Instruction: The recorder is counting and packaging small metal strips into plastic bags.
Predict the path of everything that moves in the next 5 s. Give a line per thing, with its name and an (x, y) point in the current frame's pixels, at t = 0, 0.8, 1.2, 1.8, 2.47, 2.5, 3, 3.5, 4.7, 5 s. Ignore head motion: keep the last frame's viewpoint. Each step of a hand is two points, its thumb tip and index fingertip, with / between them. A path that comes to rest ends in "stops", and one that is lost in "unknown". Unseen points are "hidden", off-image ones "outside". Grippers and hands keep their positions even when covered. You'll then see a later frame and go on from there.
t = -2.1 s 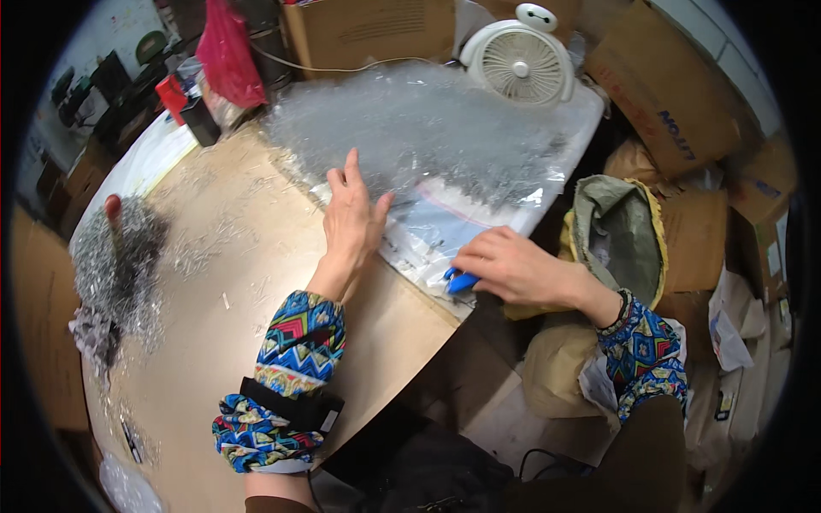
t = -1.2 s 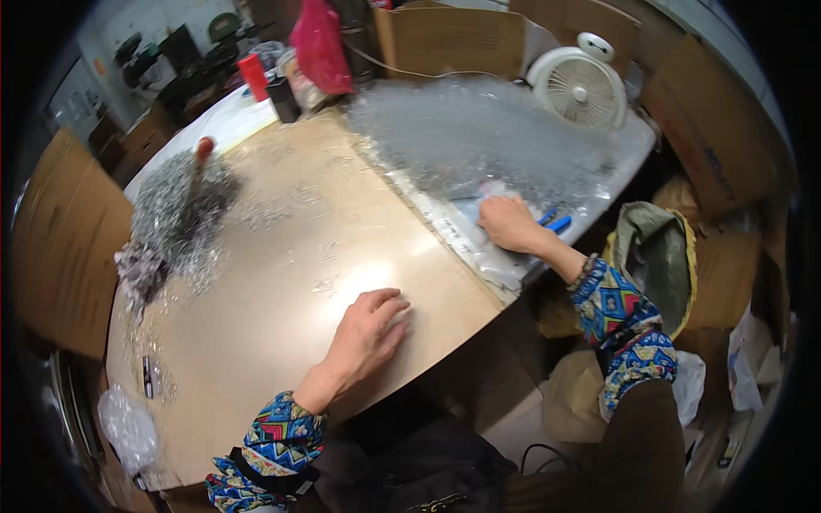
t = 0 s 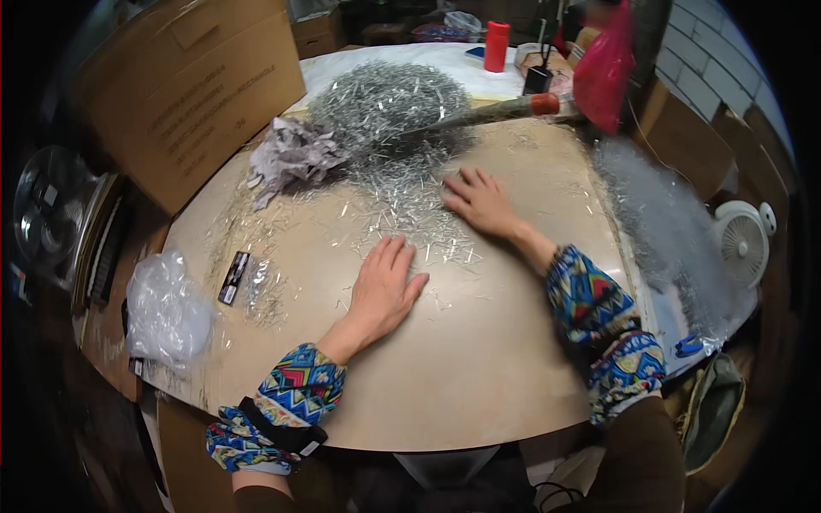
small clear plastic bag: hidden hidden hidden hidden hidden hidden hidden (339, 426) (444, 487) (438, 486)
bunch of small metal strips: (449, 231) (399, 309) (407, 315) stops
left hand: (421, 276)/(409, 245) (371, 349)/(361, 315) (366, 393)/(353, 363) (375, 379)/(372, 362) (274, 375)/(274, 367) (252, 376)/(251, 370) (228, 338)/(217, 331) (356, 445)/(353, 441) (420, 482)/(418, 476) (418, 480)/(417, 466)
right hand: (447, 202)/(449, 180) (391, 299)/(387, 278) (423, 227)/(423, 221) (445, 230)/(449, 225) (425, 341)/(409, 319) (428, 340)/(412, 318) (415, 352)/(400, 331) (374, 462)/(356, 442) (474, 481)/(473, 474) (464, 482)/(460, 471)

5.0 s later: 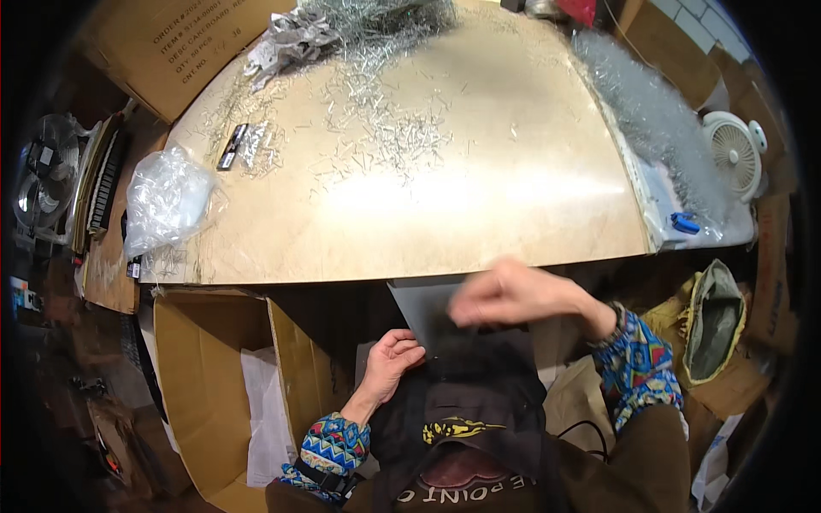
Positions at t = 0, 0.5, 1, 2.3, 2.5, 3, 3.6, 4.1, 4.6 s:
small clear plastic bag: (440, 358) (440, 364) (439, 365) (440, 352) (446, 353) (439, 362) (428, 286) (424, 249) (424, 238)
bunch of small metal strips: (407, 139) (451, 178) (457, 233) (440, 348) (447, 354) (441, 364) (432, 290) (428, 252) (427, 241)
left hand: (418, 349)/(416, 335) (413, 339)/(429, 334) (415, 344)/(436, 335) (449, 365)/(454, 350) (447, 367)/(457, 350) (443, 368)/(453, 356) (433, 292)/(440, 268) (435, 256)/(442, 238) (433, 248)/(439, 230)
right hand: (465, 321)/(461, 316) (443, 214)/(430, 193) (454, 205)/(450, 174) (458, 352)/(456, 343) (458, 326)/(451, 313) (451, 344)/(440, 316) (446, 261)/(443, 256) (445, 216)/(442, 205) (437, 204)/(434, 201)

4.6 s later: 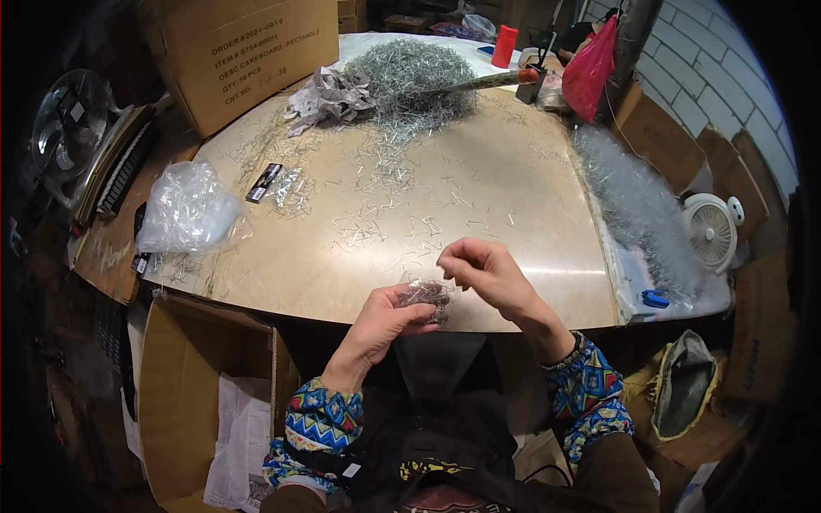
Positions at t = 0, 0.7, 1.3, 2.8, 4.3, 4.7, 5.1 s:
small clear plastic bag: (425, 299) (428, 298) (426, 283) (579, 264) (591, 258) stops
small clear plastic bag: hidden hidden hidden (229, 235) (425, 411) stops
bunch of small metal strips: (427, 301) (432, 302) (428, 286) hidden (591, 258) stops
bunch of small metal strips: hidden hidden hidden (379, 218) (379, 218) (379, 218) (406, 216)
left hand: (432, 308)/(438, 294) (435, 305)/(442, 289) (432, 299)/(438, 264) (233, 234)/(221, 230) (402, 404)/(403, 401) (407, 395)/(404, 384) (406, 392)/(403, 382)
right hand: (441, 272)/(438, 269) (465, 216)/(460, 213) (463, 226)/(457, 216) (558, 242)/(560, 230) (457, 412)/(455, 407) (433, 350)/(430, 344) (384, 225)/(392, 203)

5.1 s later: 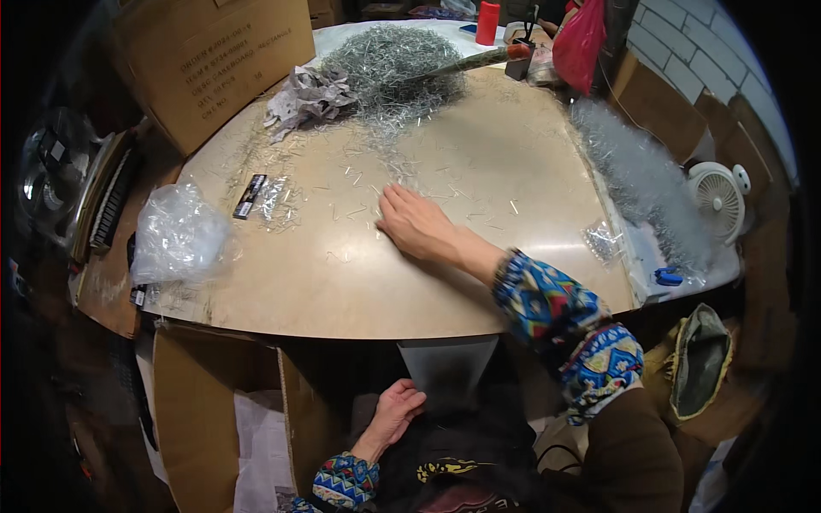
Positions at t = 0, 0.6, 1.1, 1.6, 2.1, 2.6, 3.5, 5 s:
small clear plastic bag: (437, 409) (437, 411) (438, 413) (446, 410) (435, 411) (440, 416) (449, 426) (553, 256)
bunch of small metal strips: (404, 212) (455, 254) (437, 246) (422, 235) (441, 393) (441, 415) (451, 429) (546, 259)
left hand: (422, 394)/(418, 383) (414, 394)/(422, 389) (415, 391)/(437, 382) (432, 406)/(448, 388) (444, 414)/(448, 407) (445, 423)/(451, 407) (431, 414)/(445, 406) (429, 349)/(435, 329)
right hand: (382, 224)/(388, 200) (421, 205)/(422, 178) (413, 237)/(408, 209) (401, 243)/(394, 208) (426, 379)/(416, 344) (453, 405)/(449, 398) (460, 424)/(446, 414) (559, 235)/(566, 243)

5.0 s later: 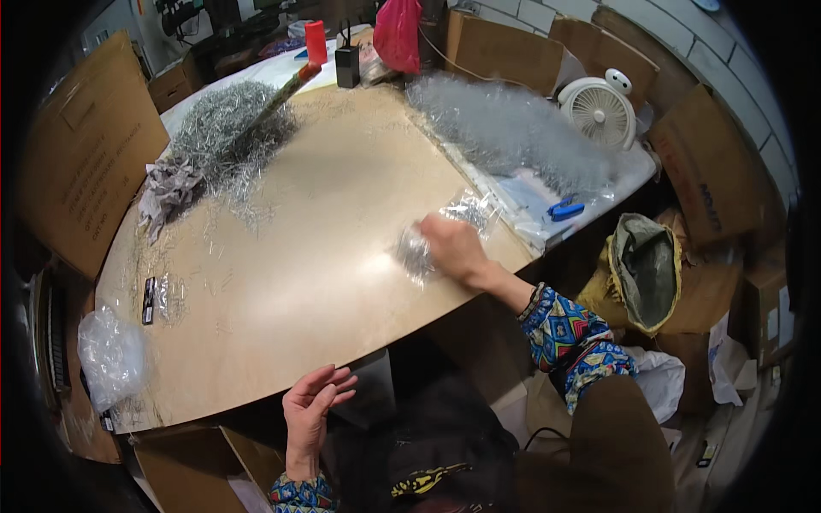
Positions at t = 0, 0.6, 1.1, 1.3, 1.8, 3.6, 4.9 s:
small clear plastic bag: (416, 251) (470, 191) stops
small clear plastic bag: hidden hidden (232, 360) (282, 405) (394, 453) (378, 436) (408, 433)
bunch of small metal strips: hidden hidden hidden hidden hidden (328, 189) (338, 293)
left hand: (330, 385)/(331, 365) (200, 348)/(198, 348) (257, 392)/(238, 366) (288, 412)/(282, 405) (363, 445)/(360, 448) (361, 432)/(351, 424) (375, 432)/(382, 417)
right hand: (416, 228)/(428, 231) (468, 165)/(469, 153) (301, 366)/(278, 346) (307, 414)/(281, 399) (406, 434)/(405, 430) (316, 219)/(315, 195) (242, 295)/(223, 271)

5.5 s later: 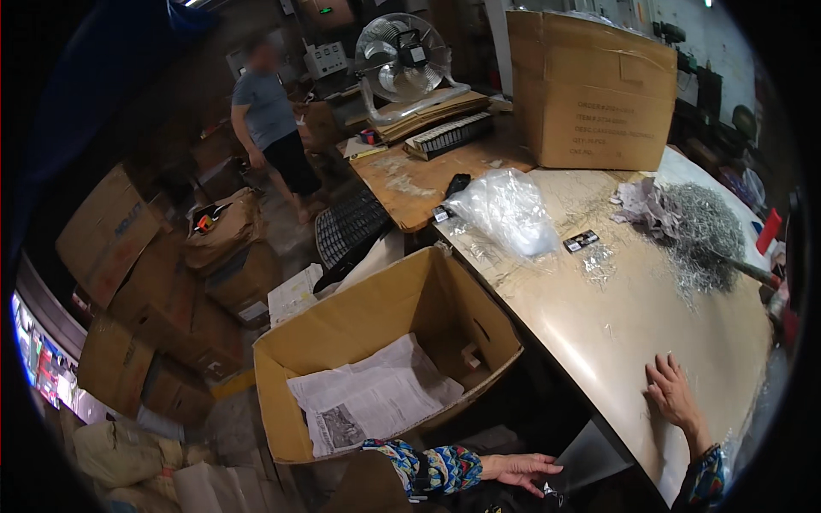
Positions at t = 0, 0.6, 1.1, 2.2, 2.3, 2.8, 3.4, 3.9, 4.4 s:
small clear plastic bag: (552, 491) (556, 495) (539, 478) (523, 482) (522, 484) (509, 495) (641, 443) (701, 454) (701, 454)
bunch of small metal strips: hidden hidden (633, 400) (531, 481) (531, 483) (579, 472) (641, 449) (700, 455) (700, 455)
left hand: (560, 467)/(566, 468) (552, 479)/(563, 474) (543, 480)/(557, 474) (527, 489)/(541, 484) (525, 491)/(539, 486) (513, 495)/(525, 491) (539, 468)/(556, 454) (517, 495)/(530, 484) (526, 453)/(542, 439)
right hand: (652, 390)/(651, 369) (639, 381)/(642, 365) (664, 376)/(672, 362) (545, 490)/(549, 476) (549, 484)/(555, 470) (526, 491)/(536, 468) (670, 439)/(670, 437) (664, 490)/(671, 488) (574, 500)/(582, 492)

